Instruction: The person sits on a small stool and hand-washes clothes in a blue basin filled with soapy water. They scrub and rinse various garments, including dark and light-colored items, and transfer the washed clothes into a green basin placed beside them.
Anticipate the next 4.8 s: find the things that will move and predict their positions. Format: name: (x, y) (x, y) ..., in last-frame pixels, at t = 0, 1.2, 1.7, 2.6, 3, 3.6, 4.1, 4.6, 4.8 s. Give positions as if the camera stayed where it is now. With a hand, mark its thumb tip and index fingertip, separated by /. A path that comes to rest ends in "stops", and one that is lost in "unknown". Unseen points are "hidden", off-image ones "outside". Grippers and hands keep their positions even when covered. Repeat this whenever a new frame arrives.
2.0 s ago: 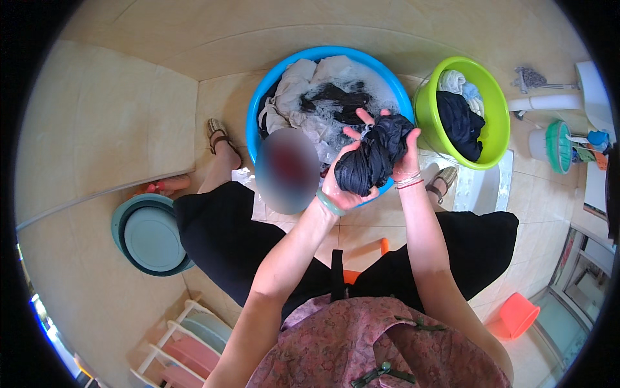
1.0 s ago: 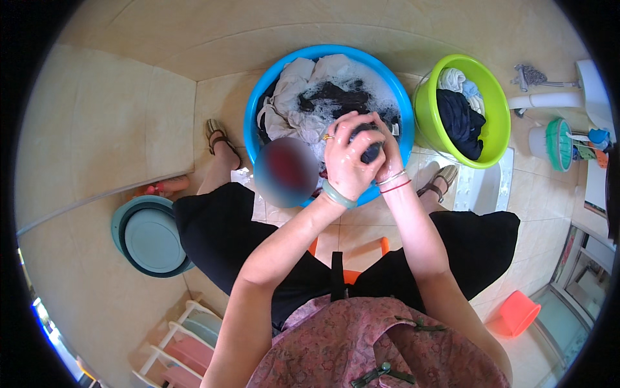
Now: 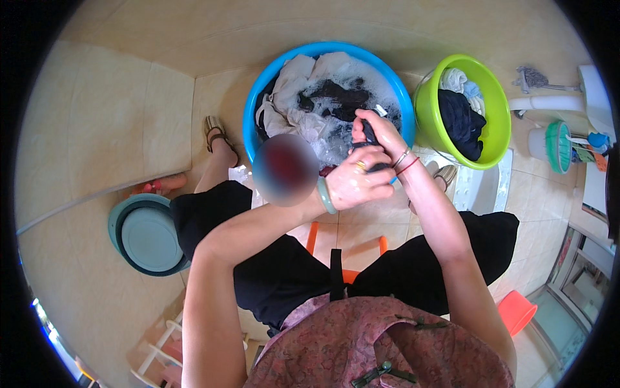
dark navy garment with white tags: (370, 145) (484, 115) (480, 95) stops
dark brown garment: (335, 99) (335, 99) (332, 100) (344, 115) (342, 127) (350, 135) (334, 157) (334, 145) (323, 148)
left hand: (377, 189)/(385, 186) (470, 127)/(472, 114) (321, 153)/(324, 136) (310, 96)/(339, 103) (316, 117)/(332, 118) (330, 120)/(335, 123) (318, 139)/(319, 136) (320, 121)/(334, 121) (310, 139)/(324, 137)
right hand: (359, 111)/(361, 129) (491, 122)/(491, 115) (345, 96)/(352, 81) (348, 135)/(345, 130) (300, 166)/(312, 154) (373, 113)/(375, 121) (344, 138)/(347, 126) (308, 178)/(313, 170) (295, 183)/(303, 174)

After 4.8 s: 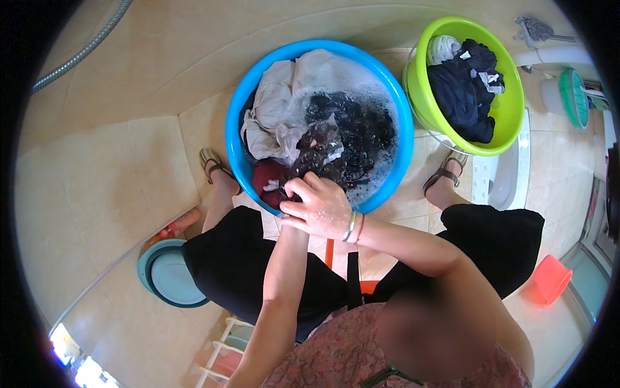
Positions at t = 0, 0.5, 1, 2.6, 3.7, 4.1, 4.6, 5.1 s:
dark brown garment: (318, 161) (309, 156) (338, 143) (332, 163) (330, 150) (325, 155) (335, 166) (331, 163)
left hand: (299, 158)/(314, 151) (302, 148)/(313, 143) (312, 146)/(311, 142) (307, 145)/(317, 143) (312, 142)/(318, 139) (307, 146)/(320, 136) (327, 150)/(320, 136) (316, 141)/(312, 137)
right hand: (288, 218)/(294, 209) (302, 167)/(310, 170) (352, 129)/(361, 122) (324, 135)/(329, 136) (338, 156)/(330, 140) (335, 142)/(335, 123) (333, 136)/(338, 127) (340, 131)/(336, 129)

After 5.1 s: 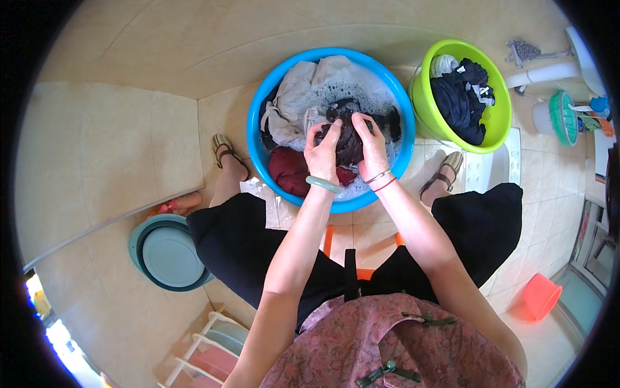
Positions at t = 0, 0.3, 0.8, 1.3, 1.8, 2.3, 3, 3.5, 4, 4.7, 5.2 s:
dark brown garment: (347, 140) (345, 142) (356, 160) (351, 152) (346, 134) (381, 110) (498, 110) (480, 127) (483, 120) (480, 117) (478, 115)
left hand: (335, 123)/(330, 122) (357, 140)/(348, 137) (367, 164)/(363, 160) (363, 147)/(355, 143) (318, 118)/(331, 120) (364, 124)/(365, 101) (482, 130)/(470, 77) (466, 119)/(474, 108) (478, 125)/(475, 102) (461, 158)/(468, 145) (461, 129)/(461, 112)
right hand: (356, 117)/(352, 117) (351, 120)/(339, 122) (345, 140)/(334, 141) (345, 126)/(335, 132) (378, 104)/(353, 110) (394, 109)/(400, 85) (545, 103)/(547, 99) (492, 110)/(491, 101) (501, 121)/(502, 112) (468, 131)/(478, 127) (485, 118)/(491, 112)

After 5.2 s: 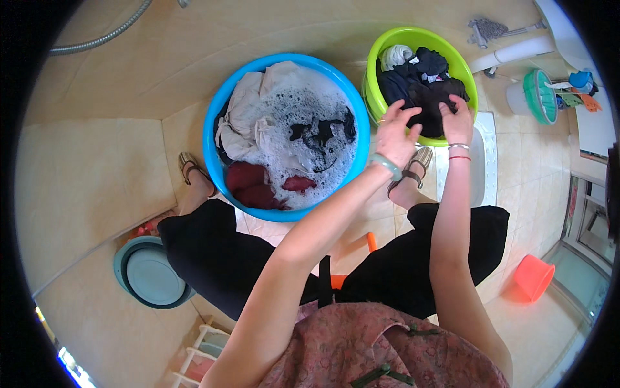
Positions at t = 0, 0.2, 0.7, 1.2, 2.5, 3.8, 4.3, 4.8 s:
black garment: (323, 131) (313, 131) (316, 139) (294, 136) (299, 141) (292, 151) (303, 148) (294, 145)
left hand: (416, 122)/(415, 104) (346, 131)/(344, 115) (310, 156)/(300, 142) (274, 120)/(295, 118) (285, 138)/(292, 136) (292, 149)/(283, 146) (291, 152)/(289, 155) (284, 144)/(300, 145)
right hand: (446, 106)/(453, 99) (388, 86)/(385, 77) (330, 140)/(321, 128) (278, 172)/(269, 165) (307, 137)/(305, 130) (313, 150)/(314, 128) (323, 143)/(319, 123) (298, 166)/(290, 158)

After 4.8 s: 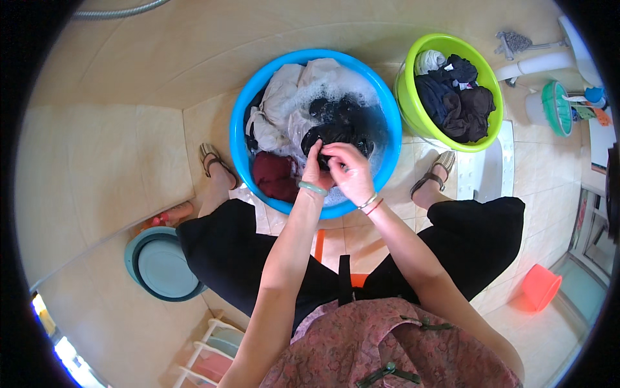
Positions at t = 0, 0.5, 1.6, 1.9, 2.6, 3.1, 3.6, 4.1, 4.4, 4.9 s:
black garment: (330, 141) (341, 152) (349, 151) (347, 157) (367, 154) (352, 150) (344, 143) (354, 127) (426, 86) (437, 70)
left hand: (317, 139)/(332, 141) (312, 133)/(323, 140) (348, 144)/(355, 153) (338, 144)/(353, 154) (355, 147)/(393, 145) (377, 162)/(375, 164) (368, 166)/(356, 164) (332, 117)/(355, 118) (405, 70)/(406, 67) (435, 102)/(428, 81)
right hand: (334, 162)/(327, 153) (354, 128)/(349, 120) (378, 116)/(366, 109) (380, 125)/(371, 120) (388, 113)/(361, 114) (329, 113)/(317, 115) (318, 113)/(323, 129) (363, 107)/(371, 95) (439, 78)/(447, 67) (423, 82)/(429, 65)

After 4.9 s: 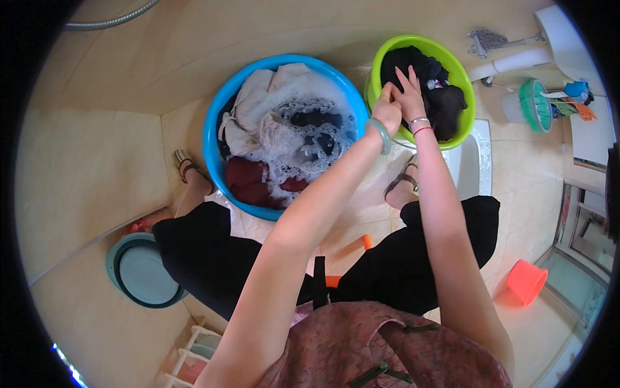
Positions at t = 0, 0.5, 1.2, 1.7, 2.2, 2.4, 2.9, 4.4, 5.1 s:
black garment: (317, 124) (317, 124) (315, 133) (321, 123) (305, 127) (299, 134) (292, 138) (299, 131) (289, 132)
left hand: (400, 102)/(393, 82) (291, 150)/(278, 136) (297, 194)/(296, 183) (309, 152)/(284, 120) (285, 151)/(278, 142) (279, 156)/(266, 145) (275, 139)/(275, 137) (287, 146)/(275, 137) (275, 131)/(285, 118)
right hand: (389, 84)/(396, 67) (300, 141)/(298, 118) (326, 153)/(327, 155) (355, 97)/(342, 101) (331, 120)/(342, 124) (320, 134)/(331, 118) (301, 132)/(307, 122) (309, 137)/(321, 115) (264, 190)/(260, 180)

